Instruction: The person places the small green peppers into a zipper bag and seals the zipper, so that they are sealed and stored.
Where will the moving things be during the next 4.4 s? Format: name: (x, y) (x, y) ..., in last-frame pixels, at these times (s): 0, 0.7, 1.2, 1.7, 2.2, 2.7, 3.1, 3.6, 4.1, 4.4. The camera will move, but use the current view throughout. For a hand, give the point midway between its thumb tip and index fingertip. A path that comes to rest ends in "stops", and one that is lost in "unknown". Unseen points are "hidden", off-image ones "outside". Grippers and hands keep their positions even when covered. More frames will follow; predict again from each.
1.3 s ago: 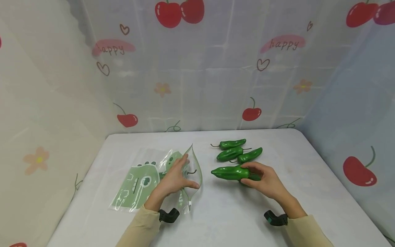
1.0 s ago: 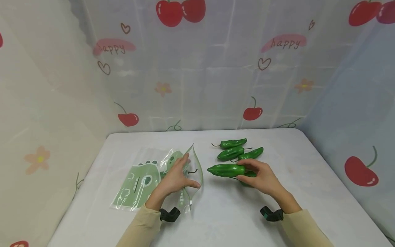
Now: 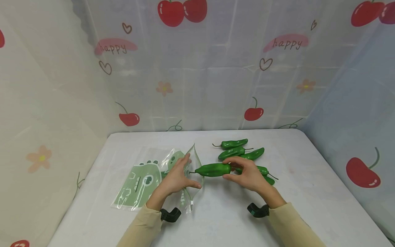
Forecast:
green pepper: (214, 170) (209, 171) (205, 171) (203, 171) (201, 171) (197, 173) (196, 173) stops
right hand: (225, 171) (218, 171) (214, 172) (211, 171) (210, 171) (206, 171) (205, 171) (203, 171) (204, 168) (207, 164)

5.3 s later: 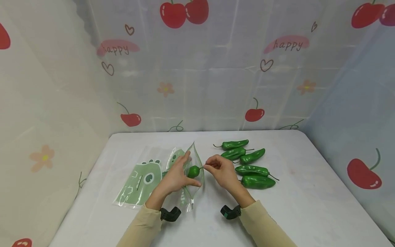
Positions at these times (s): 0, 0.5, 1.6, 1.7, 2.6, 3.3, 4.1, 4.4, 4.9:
right hand: (206, 166) (203, 168) (199, 171) (200, 172) (203, 171) (221, 173) (247, 177) (257, 179) (262, 183)

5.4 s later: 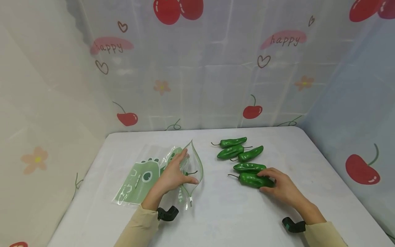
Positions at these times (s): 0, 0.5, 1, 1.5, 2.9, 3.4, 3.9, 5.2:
green pepper: (256, 180) (255, 182) (255, 182) (251, 175) (223, 164) (218, 164) (211, 165) (201, 168)
right hand: (260, 182) (259, 184) (260, 184) (257, 177) (228, 167) (223, 166) (216, 167) (205, 169)

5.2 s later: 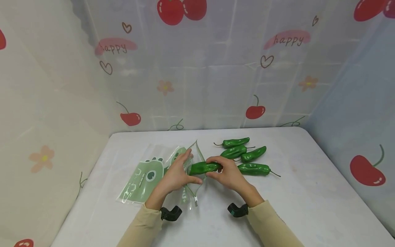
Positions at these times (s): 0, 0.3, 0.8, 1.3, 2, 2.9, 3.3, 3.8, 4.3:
green pepper: (204, 168) (203, 168) (198, 168) (195, 168) (191, 169) (192, 172) stops
right hand: (208, 169) (206, 169) (204, 167) (203, 166) (203, 168) (206, 165) (218, 167) (236, 169) (255, 168)

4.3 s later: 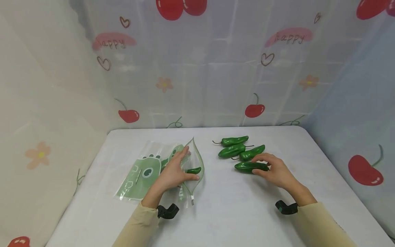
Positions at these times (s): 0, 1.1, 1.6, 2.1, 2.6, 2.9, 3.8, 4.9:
green pepper: (252, 167) (252, 167) (251, 166) (250, 163) (242, 161) (235, 159) (211, 157) (201, 160)
right hand: (254, 167) (262, 168) (263, 167) (262, 163) (253, 160) (246, 157) (223, 155) (210, 158)

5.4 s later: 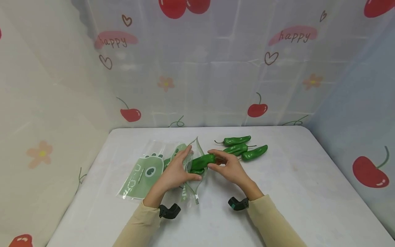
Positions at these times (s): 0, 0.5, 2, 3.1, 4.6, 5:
green pepper: (202, 162) (199, 162) (192, 166) (191, 164) hidden hidden
right hand: (210, 158) (209, 158) (207, 167) (204, 166) (205, 163) (219, 157)

